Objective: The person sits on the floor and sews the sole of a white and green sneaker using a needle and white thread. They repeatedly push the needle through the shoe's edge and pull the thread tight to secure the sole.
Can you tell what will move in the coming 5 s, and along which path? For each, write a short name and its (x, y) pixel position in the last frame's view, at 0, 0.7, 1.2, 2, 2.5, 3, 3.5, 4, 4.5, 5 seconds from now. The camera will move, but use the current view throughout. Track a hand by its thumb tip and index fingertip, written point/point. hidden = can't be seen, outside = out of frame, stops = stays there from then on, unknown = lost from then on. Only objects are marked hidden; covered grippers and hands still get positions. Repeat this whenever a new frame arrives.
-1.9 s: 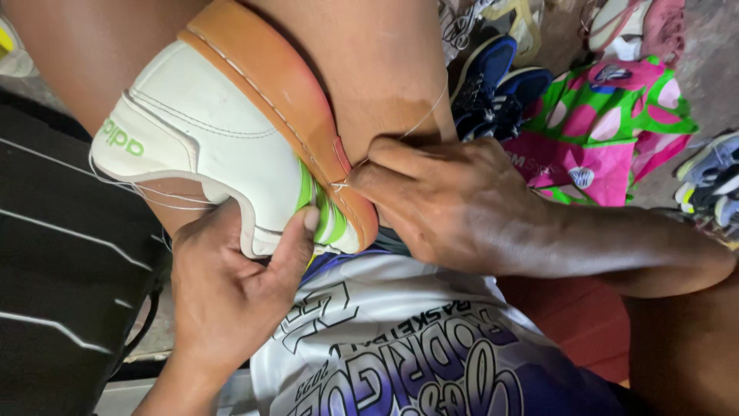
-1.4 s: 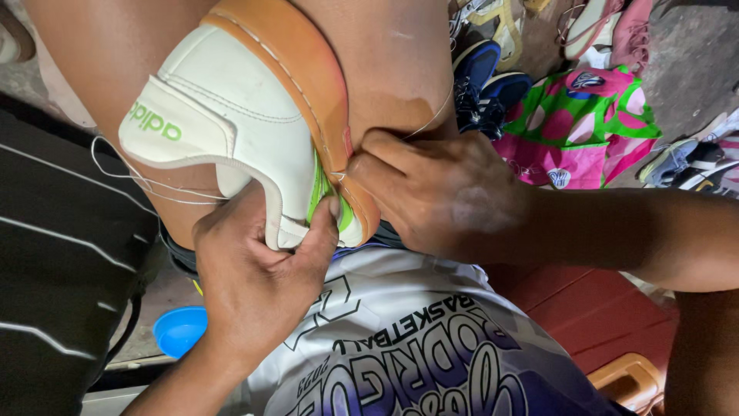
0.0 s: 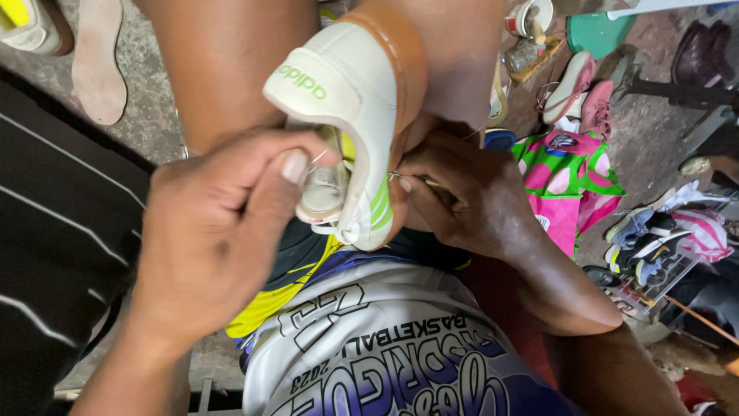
white and green sneaker: (360, 125) (334, 126) (334, 127) (369, 130) (375, 126) (376, 120) (370, 115) (401, 116) (362, 130) (347, 128)
white thread: (321, 156) (481, 127) (472, 129) (422, 168) (420, 176) (469, 182) (489, 153) (499, 190) (297, 183) (418, 227)
left hand: (288, 171)/(308, 170) (328, 187)/(304, 187) (340, 192)/(314, 183) (357, 181)/(360, 168) (334, 178)/(337, 154) (453, 205)/(454, 169) (435, 216)/(434, 186) (447, 227)/(449, 171) (440, 233)/(461, 146) (439, 244)/(449, 160)
right hand: (406, 180)/(406, 169) (417, 181)/(422, 173) (413, 187)/(410, 166) (414, 187)/(478, 178) (466, 180)/(512, 181) (461, 198)/(512, 189) (440, 243)/(465, 208) (475, 203)/(484, 195) (424, 208)/(434, 193) (654, 105)/(663, 88)

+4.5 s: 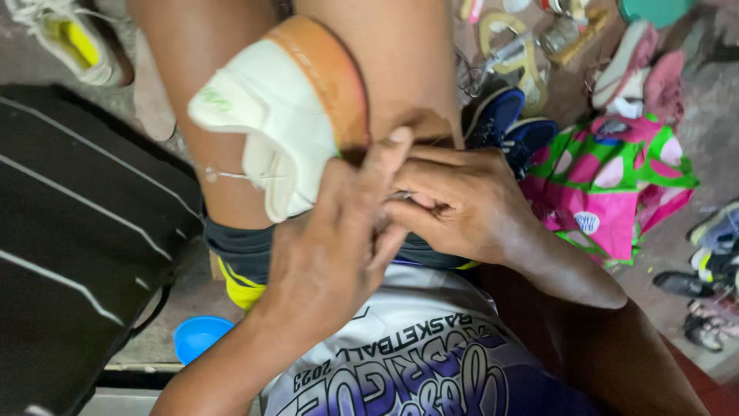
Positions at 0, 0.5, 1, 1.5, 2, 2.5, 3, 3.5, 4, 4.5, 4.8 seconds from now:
white and green sneaker: (293, 121) (273, 120) (295, 121) (323, 108) (320, 106) (298, 120) (300, 108) (297, 118) (297, 126) (321, 109) (316, 117)
sewing awl needle: hidden hidden (420, 185) (412, 191) (406, 180) (420, 196) (418, 170) (430, 140) (442, 107) (435, 149) (431, 171)
white thread: (237, 176) (386, 221) (376, 162) (390, 170) (224, 149) (405, 148) (402, 158) (470, 80) (401, 150) (464, 131) (449, 143)
left hand: (398, 223)/(392, 132) (388, 233)/(373, 147) (304, 179)/(310, 135) (317, 199)/(298, 184) (145, 146)/(131, 148) (310, 203)/(287, 183) (307, 191)/(295, 176) (314, 213)/(302, 188) (311, 212)/(314, 183) (354, 187)/(334, 163) (332, 183)/(328, 168)
right hand: (386, 199)/(394, 183) (654, 77)/(664, 57) (439, 187)/(422, 150) (353, 235)/(382, 144) (351, 215)/(382, 141) (416, 231)/(408, 142) (415, 182)/(434, 175) (449, 149)/(443, 164) (414, 124)/(433, 146) (544, 99)/(515, 83) (455, 179)/(447, 163)

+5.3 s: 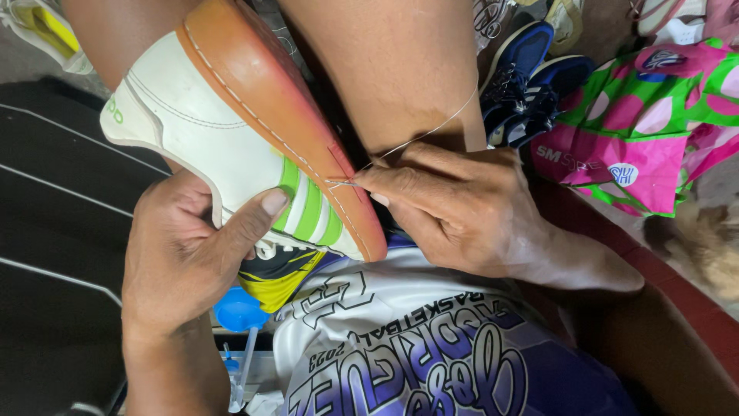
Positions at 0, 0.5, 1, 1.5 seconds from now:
right hand: (389, 191)/(364, 170) (383, 199)/(360, 170) (385, 202)/(361, 169) (374, 208)/(361, 165)

